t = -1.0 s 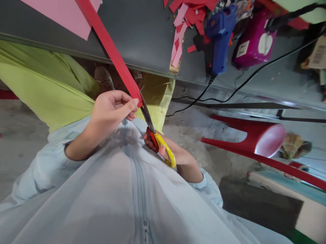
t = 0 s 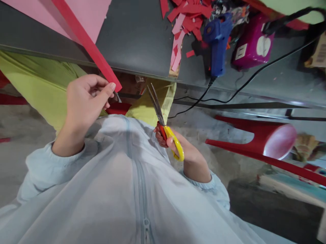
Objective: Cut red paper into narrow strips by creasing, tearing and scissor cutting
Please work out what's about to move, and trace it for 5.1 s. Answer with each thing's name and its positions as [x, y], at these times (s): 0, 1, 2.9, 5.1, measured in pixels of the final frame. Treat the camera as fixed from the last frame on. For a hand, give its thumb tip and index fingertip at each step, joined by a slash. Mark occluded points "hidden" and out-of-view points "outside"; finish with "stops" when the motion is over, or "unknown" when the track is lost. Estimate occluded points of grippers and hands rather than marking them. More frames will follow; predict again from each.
yellow and red handled scissors: [164, 126] [171, 126] [170, 127] [177, 127]
long folded red paper strip: [87, 42] [75, 37] stops
left hand: [114, 86]/[112, 91] [129, 120]/[131, 119] [122, 109]/[121, 103] [135, 94]/[133, 90]
right hand: [167, 140]/[155, 136] [173, 140]/[160, 135] [173, 139]/[160, 136] [180, 140]/[165, 136]

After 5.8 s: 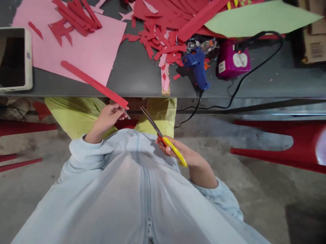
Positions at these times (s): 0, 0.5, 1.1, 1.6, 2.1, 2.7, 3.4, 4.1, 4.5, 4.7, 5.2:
yellow and red handled scissors: [161, 136] [149, 133] [149, 135] [149, 139] [151, 139] [150, 139] [151, 141] [153, 146] [152, 145] stops
long folded red paper strip: [96, 84] [90, 82] [99, 85] [105, 90] [106, 90] [106, 90] [109, 96] [101, 96] [101, 94] [100, 91] [100, 91]
left hand: [124, 110]/[128, 111] [125, 106]/[126, 111] [134, 118]/[131, 128] [134, 120]/[130, 130] [134, 121]/[131, 130] [136, 122]/[132, 131] [136, 123]/[132, 130] [132, 124]/[129, 133] stops
right hand: [164, 149]/[156, 146] [152, 143]/[143, 142] [156, 152]/[143, 146] [159, 158]/[145, 151] [154, 150]/[153, 156] [152, 150]/[155, 156] [152, 152]/[155, 158] [172, 166]/[157, 162] [168, 165]/[158, 161] [164, 162]/[157, 161] [158, 156]/[157, 161]

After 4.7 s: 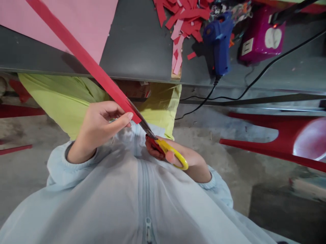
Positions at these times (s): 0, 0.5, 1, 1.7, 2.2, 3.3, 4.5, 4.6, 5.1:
yellow and red handled scissors: [153, 137] [152, 137] [159, 124] [192, 106] [179, 94] [171, 63] [174, 59] [173, 62] [169, 62]
long folded red paper strip: [89, 63] [88, 64] outside hidden hidden hidden hidden hidden hidden
left hand: [132, 115]/[130, 123] [131, 115]/[128, 123] [141, 95]/[135, 104] [195, 39]/[167, 67] [184, 19]/[162, 45] outside/[145, 9] outside outside outside
right hand: [169, 160]/[158, 155] [163, 153]/[158, 156] [184, 149]/[153, 146] [220, 148]/[168, 130] [179, 115]/[165, 117] [179, 74]/[172, 91] [194, 72]/[165, 90] [187, 72]/[162, 91] [183, 73]/[170, 94]

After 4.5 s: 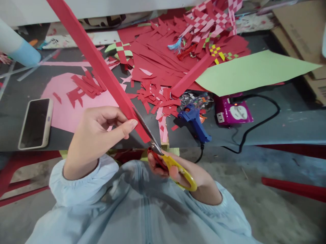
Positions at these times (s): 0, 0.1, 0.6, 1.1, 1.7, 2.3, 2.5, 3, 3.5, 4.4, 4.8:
long folded red paper strip: [102, 71] [101, 70] [97, 69] [95, 70] [96, 77] [97, 83] [102, 83] [104, 85] [101, 85] [103, 88] [111, 96]
left hand: [136, 123]/[128, 133] [135, 124]/[128, 133] [133, 124]/[127, 133] [133, 124]/[126, 133] [134, 124]/[127, 132] [123, 118]/[118, 125] [129, 121]/[123, 131] [133, 125]/[126, 135] [130, 124]/[124, 134] [130, 126]/[122, 137] [130, 122]/[124, 131]
right hand: [170, 174]/[158, 171] [167, 171]/[156, 170] [164, 172]/[163, 172] [164, 171]/[165, 172] [162, 172]/[163, 173] [166, 174]/[163, 172] [169, 175]/[158, 173] [170, 178]/[154, 173] [164, 171]/[155, 172] [163, 173]/[162, 172] [166, 173]/[163, 171]

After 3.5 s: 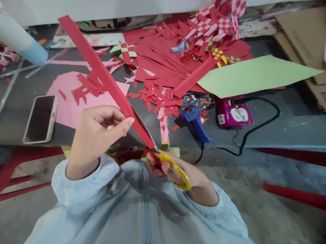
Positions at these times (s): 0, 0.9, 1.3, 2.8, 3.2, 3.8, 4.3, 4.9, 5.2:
long folded red paper strip: [107, 81] [108, 84] [116, 93] [115, 91] [112, 89] [110, 89] [112, 94] [113, 106] [113, 105]
left hand: [133, 120]/[127, 130] [132, 122]/[125, 132] [133, 119]/[127, 127] [130, 119]/[126, 130] [127, 119]/[124, 129] [126, 120]/[123, 131] [127, 120]/[123, 132] [118, 113]/[113, 122] [121, 116]/[115, 127]
right hand: [164, 168]/[155, 169] [163, 169]/[162, 170] [166, 169]/[163, 169] [163, 168]/[152, 168] [162, 168]/[152, 171] [161, 169]/[156, 170] [162, 171]/[159, 171] [163, 172]/[158, 173] [166, 174]/[156, 174]

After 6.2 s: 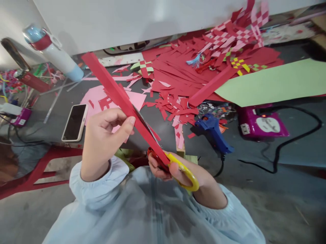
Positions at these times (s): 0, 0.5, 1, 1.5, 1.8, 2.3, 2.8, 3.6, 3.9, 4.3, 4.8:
yellow and red handled scissors: [164, 151] [162, 150] [161, 150] [160, 150] [160, 150] [159, 151] [160, 152] [159, 153] [158, 152] stops
long folded red paper strip: [126, 106] [123, 103] [123, 103] [122, 104] [121, 105] [122, 107] [125, 113] [128, 116] stops
left hand: [132, 119]/[131, 131] [129, 118]/[125, 131] [130, 119]/[126, 134] [129, 120]/[127, 135] [129, 121]/[126, 135] [130, 121]/[126, 133] [125, 115]/[123, 127] [128, 119]/[125, 133] stops
right hand: [174, 170]/[160, 170] [173, 168]/[161, 172] [170, 167]/[157, 169] [169, 166]/[160, 170] [169, 167]/[162, 170] [167, 170]/[164, 171] [167, 169]/[166, 174] [171, 174]/[158, 174] unknown

